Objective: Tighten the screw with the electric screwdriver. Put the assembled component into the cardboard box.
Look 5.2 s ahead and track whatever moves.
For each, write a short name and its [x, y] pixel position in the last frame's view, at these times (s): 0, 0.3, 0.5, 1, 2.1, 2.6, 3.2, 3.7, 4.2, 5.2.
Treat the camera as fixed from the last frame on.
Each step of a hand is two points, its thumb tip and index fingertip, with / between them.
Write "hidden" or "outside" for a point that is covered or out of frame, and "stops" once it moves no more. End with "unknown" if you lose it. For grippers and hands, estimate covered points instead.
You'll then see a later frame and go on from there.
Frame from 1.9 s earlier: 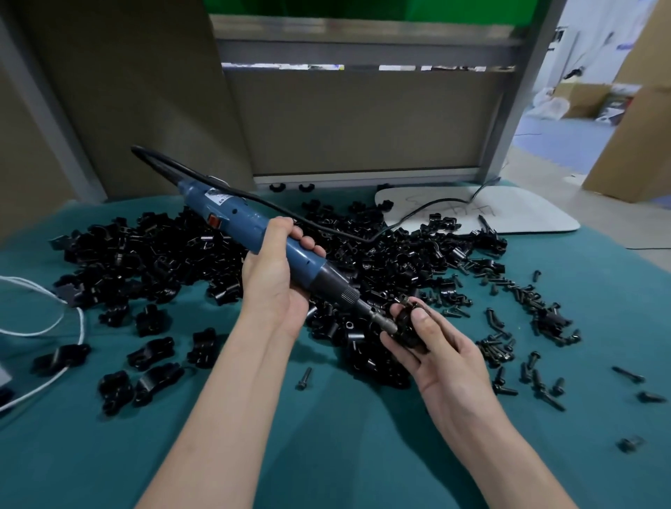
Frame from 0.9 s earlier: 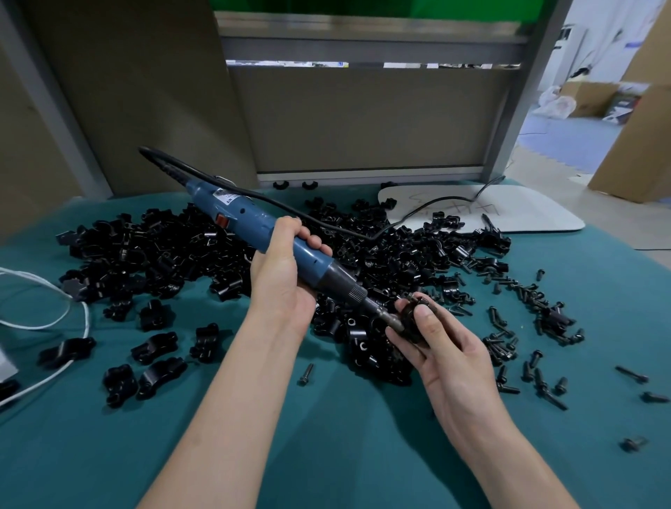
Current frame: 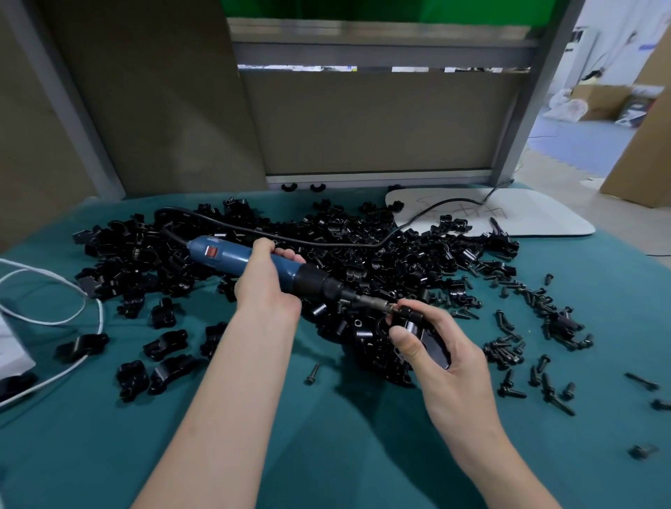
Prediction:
blue electric screwdriver: [279, 271] [281, 274] [283, 276] [282, 274] [285, 277] [281, 280] [264, 297] stops
black clamp assembly: [421, 334] [421, 334] [421, 334] [421, 335] [421, 339] [407, 345] [417, 353] [599, 456] hidden hidden
left hand: [285, 242]/[278, 250] [287, 247]/[279, 254] [291, 250]/[282, 258] [294, 249]/[283, 256] [299, 257]/[287, 261] [277, 247]/[281, 261] [318, 285]/[316, 266] [626, 458]/[588, 422] outside [389, 381]/[357, 307]
right hand: [394, 332]/[397, 304] [396, 332]/[397, 306] [394, 333]/[395, 309] [393, 333]/[396, 306] [395, 336]/[396, 307] [384, 349]/[384, 313] [446, 312]/[414, 305] [632, 433]/[594, 411] outside [411, 353]/[431, 309]

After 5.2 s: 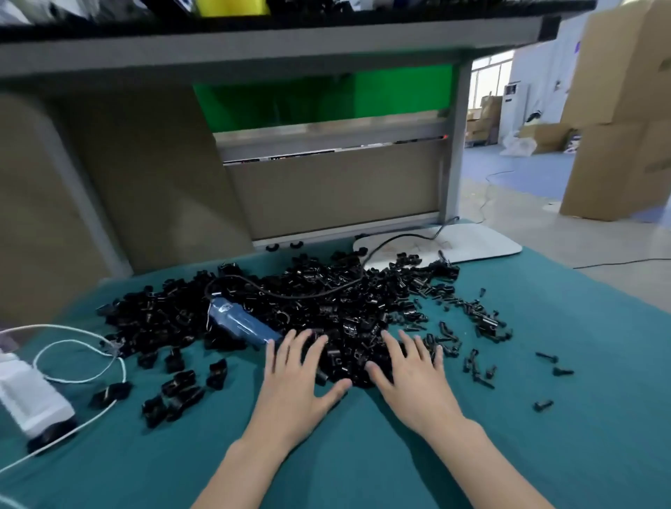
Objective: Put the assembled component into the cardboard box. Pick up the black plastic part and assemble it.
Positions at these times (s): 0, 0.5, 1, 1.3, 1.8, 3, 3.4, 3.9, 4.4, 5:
black plastic clamp body: hidden hidden hidden hidden [305, 273] [345, 271] [368, 269] [375, 293] [355, 299] [330, 322]
small black plastic clamp cap: hidden hidden hidden hidden hidden hidden [307, 323] [292, 314] [288, 320] [309, 314]
left hand: [349, 378]/[325, 330] [353, 352]/[340, 337] [343, 349]/[343, 342] [346, 358]/[347, 351] [348, 362]/[346, 357] [346, 359]/[347, 352] [318, 321]/[324, 310] [305, 321]/[299, 296] [297, 323]/[299, 306] [316, 326]/[312, 304]
right hand: [370, 360]/[384, 325] [360, 345]/[364, 334] [353, 305]/[354, 291] [305, 267]/[308, 244] [297, 277]/[299, 271] [348, 262]/[340, 262] [371, 256]/[362, 263] [386, 270]/[363, 273] [341, 300]/[346, 277] [325, 336]/[313, 317]

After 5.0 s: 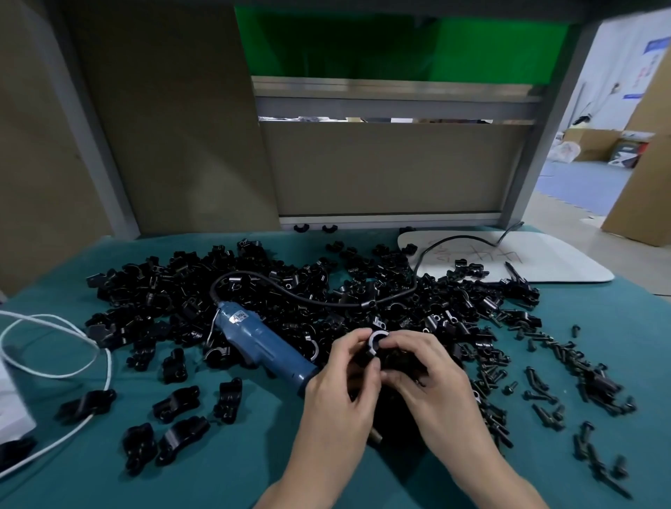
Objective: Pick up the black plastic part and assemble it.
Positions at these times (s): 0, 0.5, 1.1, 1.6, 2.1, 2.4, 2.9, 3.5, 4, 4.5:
black plastic clamp body: [394, 357] [400, 352] [376, 344] [387, 347] [397, 346] [399, 347] [404, 349] [613, 372] [563, 383] [502, 406]
small black plastic clamp cap: [370, 346] [375, 346] [360, 344] [376, 348] [385, 348] [385, 348] [391, 351] hidden hidden hidden
dark flanged screw: hidden hidden hidden hidden hidden hidden hidden hidden [489, 362] [449, 385]
left hand: [378, 365]/[377, 332] [378, 362]/[373, 336] [373, 358]/[361, 321] [385, 366]/[381, 332] [394, 371]/[388, 336] [395, 372]/[383, 341] [404, 368]/[389, 345] [495, 362]/[463, 367] [479, 356]/[489, 364] [442, 389]/[453, 360]
right hand: [382, 372]/[373, 349] [387, 365]/[397, 335] [383, 358]/[372, 324] [394, 348]/[381, 323] [394, 348]/[382, 325] [396, 346]/[382, 325] [402, 340]/[385, 325] [632, 364]/[605, 352] [566, 369]/[545, 352] [483, 405]/[471, 379]

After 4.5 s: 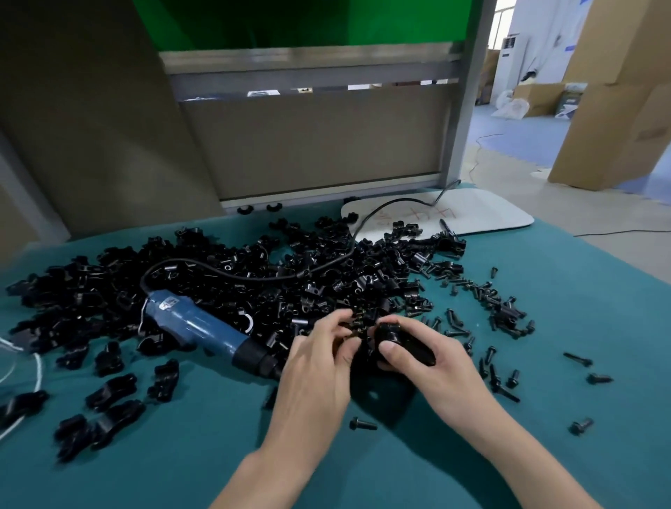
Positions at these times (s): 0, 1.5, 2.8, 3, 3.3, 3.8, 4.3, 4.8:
black plastic clamp body: [401, 342] [394, 354] [395, 358] [395, 358] [397, 358] stops
dark flanged screw: [358, 332] [362, 341] hidden hidden hidden [365, 345] stops
left hand: [351, 337]/[360, 309] [359, 342]/[361, 342] [354, 338]/[361, 353] [355, 340]/[352, 372] [365, 349]/[366, 345] [366, 349]/[367, 345] [357, 343]/[361, 360] [357, 343]/[360, 344]
right hand: [384, 344]/[375, 323] [371, 359]/[361, 338] [371, 361]/[361, 337] [373, 365]/[362, 338] [374, 363]/[365, 337] stops

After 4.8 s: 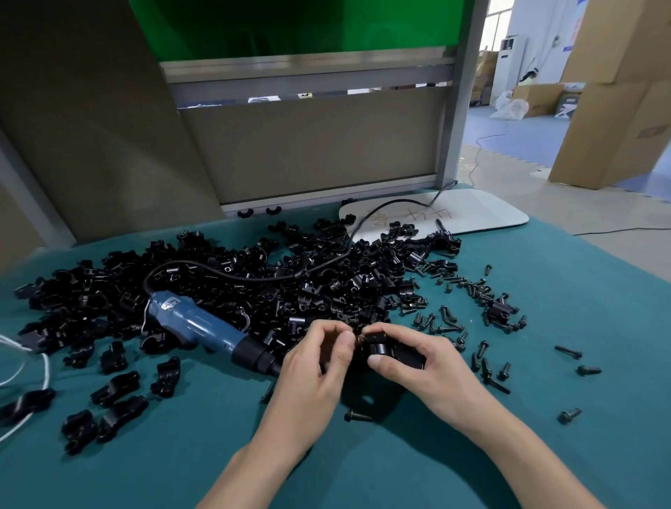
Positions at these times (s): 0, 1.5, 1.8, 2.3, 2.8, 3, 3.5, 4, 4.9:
black plastic clamp body: [392, 351] [413, 329] [400, 338] [397, 342] [399, 340] [396, 343] [394, 345] [401, 343] [400, 347]
left hand: [350, 337]/[354, 338] [378, 347]/[378, 335] [378, 349]/[380, 341] [373, 349]/[374, 345] [385, 358]/[385, 334] [376, 346]/[378, 340] [384, 352]/[378, 344] [385, 355]/[386, 347] [384, 363]/[384, 361]
right hand: [369, 358]/[360, 332] [417, 312]/[392, 310] [399, 326]/[380, 320] [396, 332]/[376, 324] [398, 328]/[376, 320] [395, 330]/[377, 324] [392, 335]/[371, 329] [401, 330]/[382, 321] [394, 338]/[376, 323]

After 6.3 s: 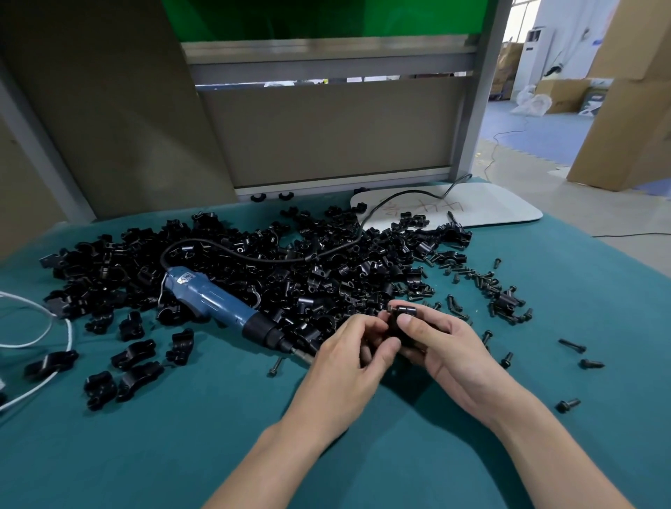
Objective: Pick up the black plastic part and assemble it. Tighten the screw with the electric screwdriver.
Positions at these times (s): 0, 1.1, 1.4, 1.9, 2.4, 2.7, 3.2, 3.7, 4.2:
blue electric screwdriver: [225, 309] [223, 310] [230, 302] [257, 182] [272, 240] [280, 251] [283, 257] stops
black plastic clamp body: [405, 327] [397, 327] [406, 321] [406, 311] [403, 314] [405, 313] [408, 312] [408, 312] [412, 307]
left hand: [395, 340]/[388, 336] [243, 308]/[208, 320] [246, 291]/[233, 307] [281, 153]/[277, 170] [289, 213]/[288, 229] [297, 226]/[293, 239] [301, 234]/[295, 246] [304, 236]/[298, 246] [306, 242]/[298, 250]
right hand: [399, 316]/[386, 303] [398, 317]/[381, 305] [409, 307]/[390, 298] [406, 298]/[387, 297] [403, 300]/[387, 296] [405, 301]/[392, 294] [410, 300]/[395, 294] stops

